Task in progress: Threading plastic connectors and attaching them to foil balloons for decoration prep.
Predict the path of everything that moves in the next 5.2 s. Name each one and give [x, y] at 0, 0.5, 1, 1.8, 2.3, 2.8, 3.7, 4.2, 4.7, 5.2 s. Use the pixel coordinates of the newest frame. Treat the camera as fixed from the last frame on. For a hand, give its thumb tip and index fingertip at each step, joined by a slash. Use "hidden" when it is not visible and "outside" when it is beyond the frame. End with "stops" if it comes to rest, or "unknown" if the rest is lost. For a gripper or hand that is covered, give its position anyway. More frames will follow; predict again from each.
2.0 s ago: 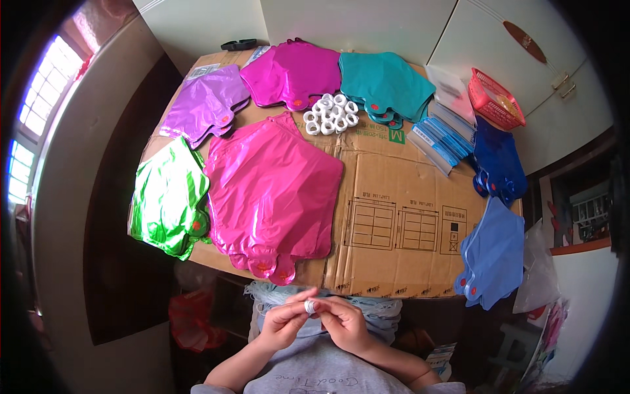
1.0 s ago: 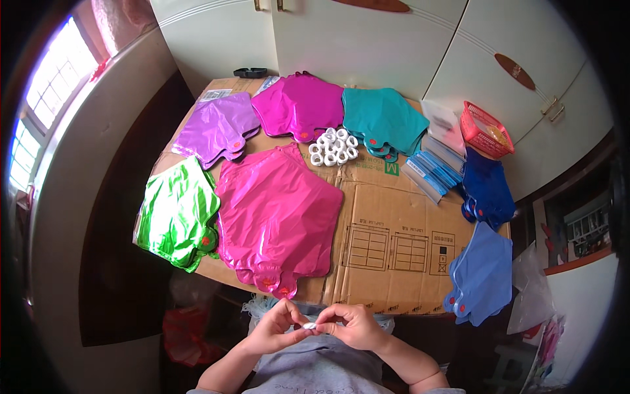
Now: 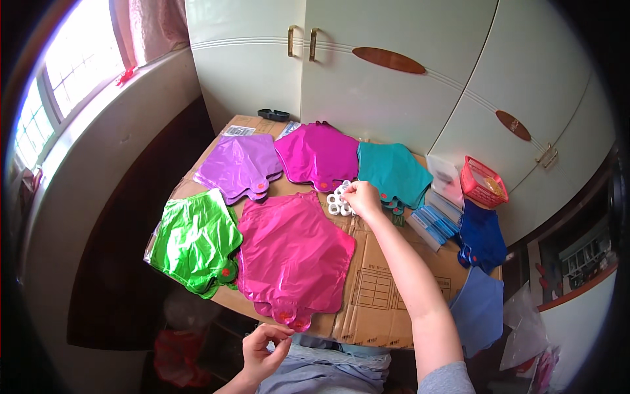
white ribbon strand: hidden hidden hidden [234, 338] [250, 343] [276, 357] [255, 364] [152, 322] [124, 327] [275, 373]
left hand: [288, 340]/[283, 337] [278, 351]/[277, 345] [296, 357]/[295, 351] [212, 334]/[212, 329] [241, 349]/[242, 346] [258, 347]/[266, 349] [255, 368]/[251, 369] [51, 262]/[55, 263] unknown
right hand: [342, 196]/[346, 195] [359, 259]/[358, 255] [325, 374]/[321, 371] [358, 360]/[358, 364] [356, 370]/[358, 358] [291, 360]/[281, 361] [268, 360]/[268, 357] [270, 352]/[271, 349] [268, 357]/[268, 341] [299, 378]/[294, 382]

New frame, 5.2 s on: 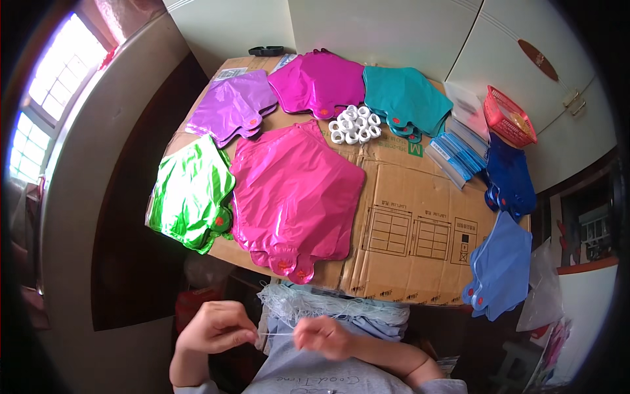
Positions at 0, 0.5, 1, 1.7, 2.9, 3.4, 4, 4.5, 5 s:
white ribbon strand: [271, 335] [285, 320] [277, 328] [291, 337] [281, 318] [243, 292] [125, 288] [225, 305] [290, 313]
left hand: [254, 340]/[254, 336] [281, 328]/[290, 323] [275, 337]/[282, 332] [286, 340]/[293, 339] [277, 318]/[277, 316] [225, 288]/[228, 303] [26, 254]/[27, 251] [209, 314]/[227, 307] [281, 320]/[292, 315]
right hand: [298, 341]/[294, 345] [293, 338]/[292, 337] [296, 337]/[294, 336] [304, 329]/[304, 326] [292, 329]/[294, 321] [284, 311]/[284, 304] [283, 314]/[282, 297] [283, 332]/[280, 334] [303, 333]/[301, 331]

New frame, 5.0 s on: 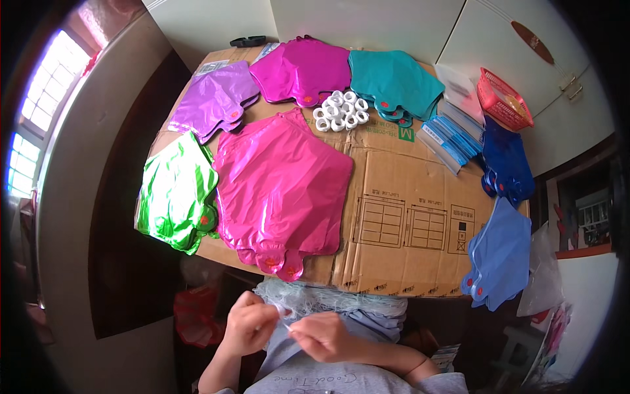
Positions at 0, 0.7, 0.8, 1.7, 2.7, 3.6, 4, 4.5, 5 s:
white ribbon strand: [282, 312] [282, 334] [282, 309] [297, 321] [295, 304] [308, 319] [333, 282] [342, 120] hidden
left hand: [273, 319]/[284, 315] [275, 337]/[286, 334] [275, 318]/[284, 313] [285, 321]/[298, 315] [293, 315]/[301, 301] [305, 325]/[297, 312] [330, 288]/[324, 280] [346, 131]/[345, 125] [343, 117]/[343, 114]
right hand: [296, 332]/[293, 330] [298, 323]/[297, 318] [295, 334]/[295, 331] [304, 325]/[303, 321] [302, 317]/[308, 313] [314, 319]/[303, 308] [341, 280]/[339, 274] [375, 255]/[388, 231] [380, 262]/[386, 243]

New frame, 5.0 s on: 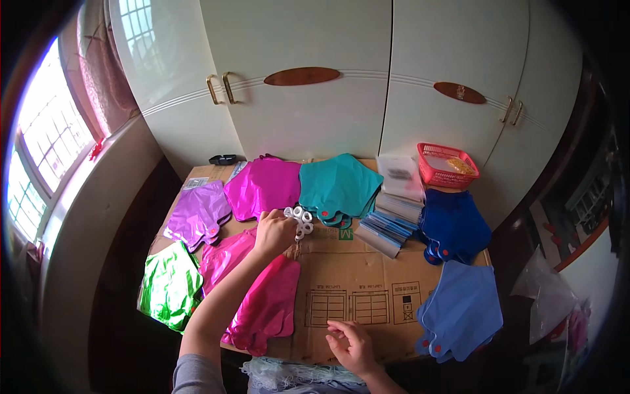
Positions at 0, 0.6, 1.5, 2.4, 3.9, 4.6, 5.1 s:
white ribbon strand: hidden hidden hidden hidden [287, 371] [255, 366] [236, 371]
left hand: [294, 227]/[294, 225] outside [209, 361]/[210, 354] [263, 373]/[261, 370] [276, 371]/[274, 367] [246, 366]/[244, 363] [234, 380]/[240, 373]
right hand: [328, 338]/[330, 323] outside/[331, 391] [332, 384]/[329, 373] [304, 383]/[300, 369] [297, 374]/[298, 375] [275, 392]/[273, 386] [251, 391]/[249, 388]

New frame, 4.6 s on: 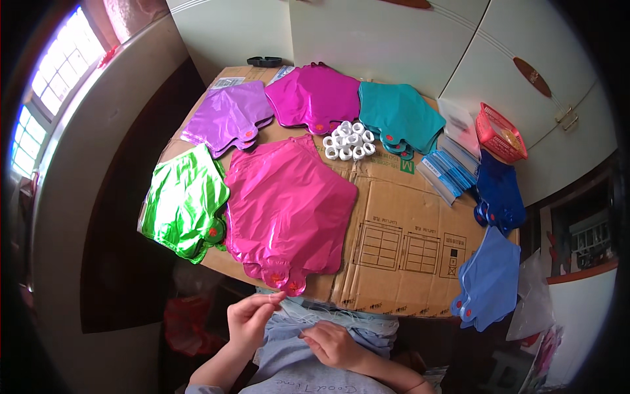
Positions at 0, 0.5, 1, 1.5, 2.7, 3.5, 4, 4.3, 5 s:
white ribbon strand: [285, 309] [258, 314] [261, 313] [231, 289] [133, 262] [94, 248] [298, 164] [450, 148] [409, 158]
left hand: [278, 310]/[276, 307] [254, 325]/[263, 317] [261, 323]/[266, 320] [197, 279]/[202, 286] unknown
right hand: [303, 342]/[302, 334] [273, 339]/[271, 335] [272, 322]/[272, 320] [287, 313]/[283, 307] [247, 321]/[246, 318] unknown

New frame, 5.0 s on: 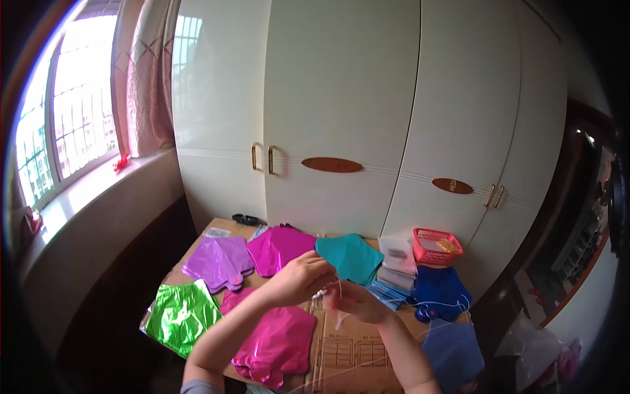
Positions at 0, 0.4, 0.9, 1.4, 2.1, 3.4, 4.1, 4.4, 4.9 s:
white ribbon strand: [335, 291] [327, 273] [334, 285] [325, 279] [320, 279] [319, 286] [324, 299] [323, 292] [318, 278]
left hand: [332, 280]/[333, 277] [321, 276]/[332, 273] [327, 290]/[335, 289] [319, 283]/[327, 278] [316, 285]/[325, 279] [314, 292]/[323, 289] [317, 296]/[326, 293] [315, 298]/[321, 293] [312, 288]/[320, 284]
right hand: [336, 300]/[326, 284] [340, 273]/[335, 276] [340, 278]/[340, 276] [332, 287]/[333, 283] [324, 291]/[324, 289] [325, 293]/[322, 292] [330, 294]/[327, 291] [331, 290]/[328, 291] [321, 297]/[319, 295]

